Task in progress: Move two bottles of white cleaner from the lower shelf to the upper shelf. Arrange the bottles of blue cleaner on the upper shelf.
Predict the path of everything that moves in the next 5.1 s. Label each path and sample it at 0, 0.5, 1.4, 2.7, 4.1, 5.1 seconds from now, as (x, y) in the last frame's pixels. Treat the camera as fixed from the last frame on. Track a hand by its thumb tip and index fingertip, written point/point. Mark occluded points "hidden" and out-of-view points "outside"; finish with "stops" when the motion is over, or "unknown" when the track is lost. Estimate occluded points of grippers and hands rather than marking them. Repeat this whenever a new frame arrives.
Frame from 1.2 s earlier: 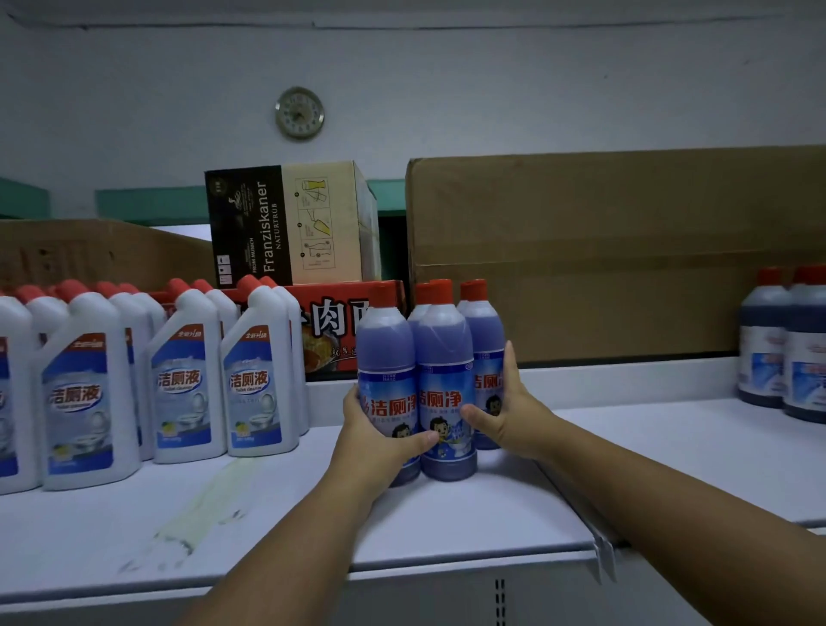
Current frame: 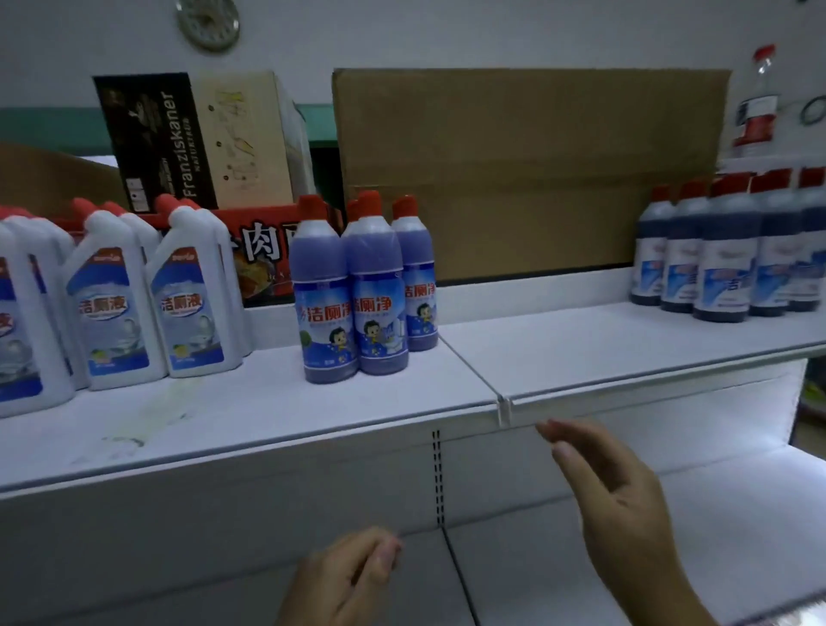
left hand: (389, 544)/(413, 539) outside outside outside (695, 222)/(681, 236) (692, 243)/(701, 255)
right hand: (541, 448)/(532, 429) outside outside outside (811, 209)/(756, 240) (768, 234)/(749, 250)

